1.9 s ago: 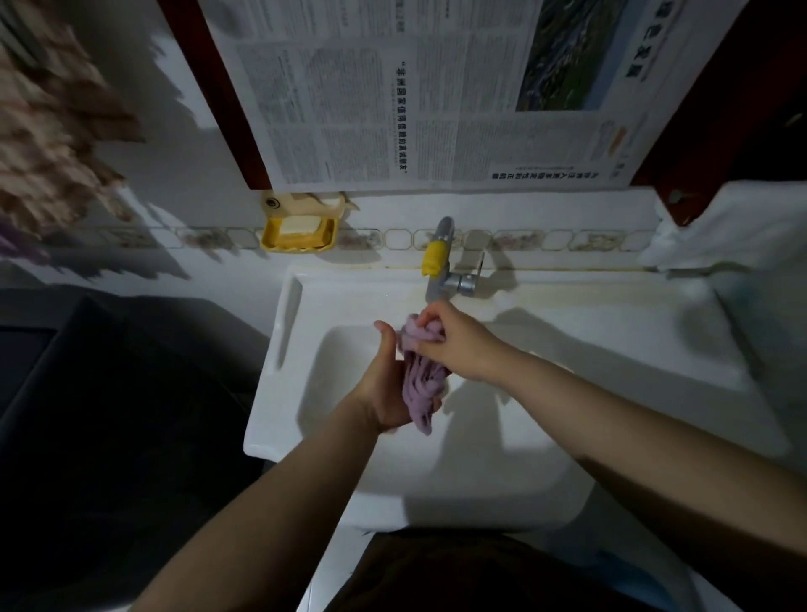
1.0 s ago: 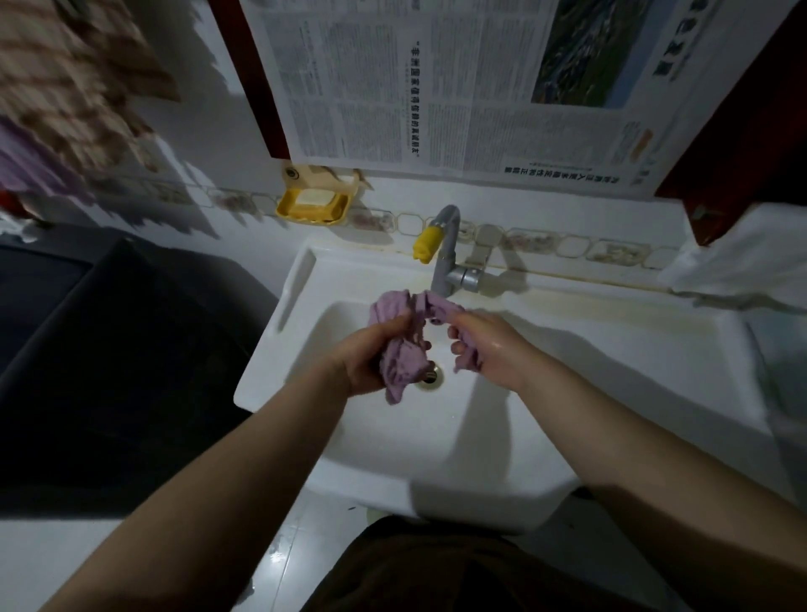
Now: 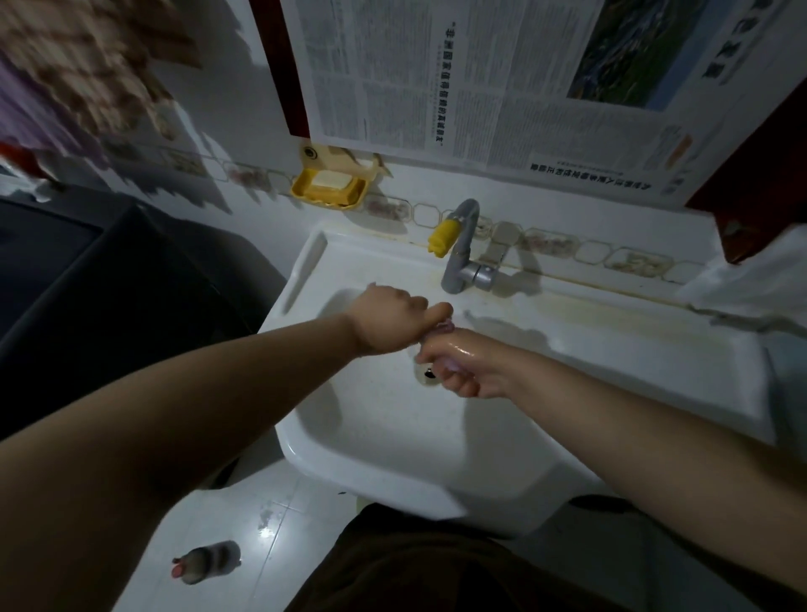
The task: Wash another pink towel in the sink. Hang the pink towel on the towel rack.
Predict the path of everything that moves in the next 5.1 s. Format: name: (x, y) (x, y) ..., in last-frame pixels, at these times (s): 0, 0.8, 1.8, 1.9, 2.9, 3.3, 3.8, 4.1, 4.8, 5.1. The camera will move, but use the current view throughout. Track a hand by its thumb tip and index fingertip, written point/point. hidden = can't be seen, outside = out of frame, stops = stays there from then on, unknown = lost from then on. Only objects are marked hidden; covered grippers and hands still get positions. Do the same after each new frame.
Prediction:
pink towel: (444, 347) (442, 361) (476, 359) (484, 359) (474, 395) (463, 364) (466, 338) (455, 337) (309, 291) (189, 255)
left hand: (442, 324)/(443, 299) (489, 349)/(485, 382) (465, 317)/(492, 310) (462, 335)/(482, 317) (513, 419)/(519, 412) (465, 356)/(453, 320) (478, 332)/(478, 304) (461, 329)/(469, 305) (288, 275)/(292, 283) (179, 222)/(202, 225)
right hand: (419, 361)/(439, 352) (457, 326)/(457, 297) (446, 359)/(472, 353) (459, 352)/(474, 349) (486, 339)/(483, 349) (462, 366)/(468, 358) (445, 366)/(450, 363) (430, 363)/(430, 363) (334, 265)/(330, 257) (189, 191)/(200, 210)

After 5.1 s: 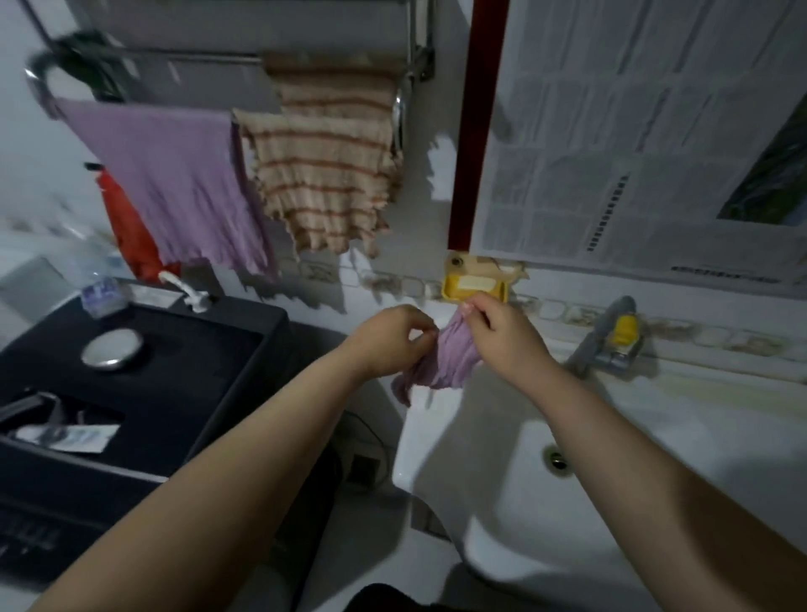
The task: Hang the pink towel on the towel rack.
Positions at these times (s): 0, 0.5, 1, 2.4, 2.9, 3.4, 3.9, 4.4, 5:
pink towel: (444, 357) (375, 309) (273, 229) (227, 267) (114, 136) (157, 28) (207, 90) (173, 71) (191, 83)
left hand: (437, 329)/(438, 330) (340, 185)/(349, 212) (249, 102)/(272, 133) (145, 203)/(148, 224) outside/(114, 45) (80, 22)/outside (125, 94)/(125, 89) (132, 53)/(128, 35) (147, 52)/(140, 42)
right hand: (463, 303)/(462, 318) (415, 270)/(414, 263) (353, 171)/(327, 140) (245, 197)/(263, 211) (70, 57)/(96, 135) (288, 6)/outside (185, 41)/(176, 52) (163, 64)/(182, 48) (180, 54)/(214, 55)

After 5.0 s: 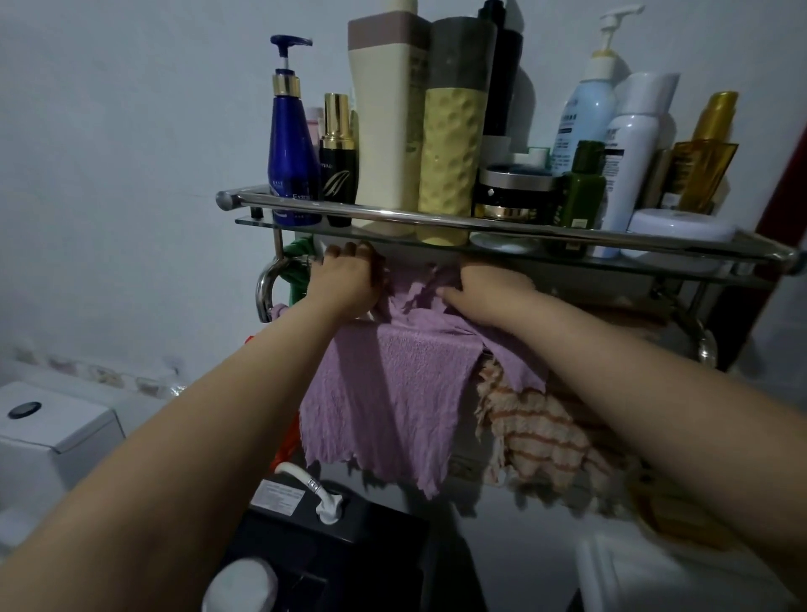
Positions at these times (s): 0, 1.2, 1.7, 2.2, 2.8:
pink towel: (422, 300) (414, 298) stops
left hand: (385, 271)/(369, 258) (364, 291)/(352, 280) (340, 255)/(340, 259) (331, 252)/(330, 257) (375, 285)/(365, 266)
right hand: (437, 283)/(454, 279) (463, 282)/(466, 273) (452, 283)/(476, 281) (493, 281)/(478, 277) (432, 295)/(443, 282)

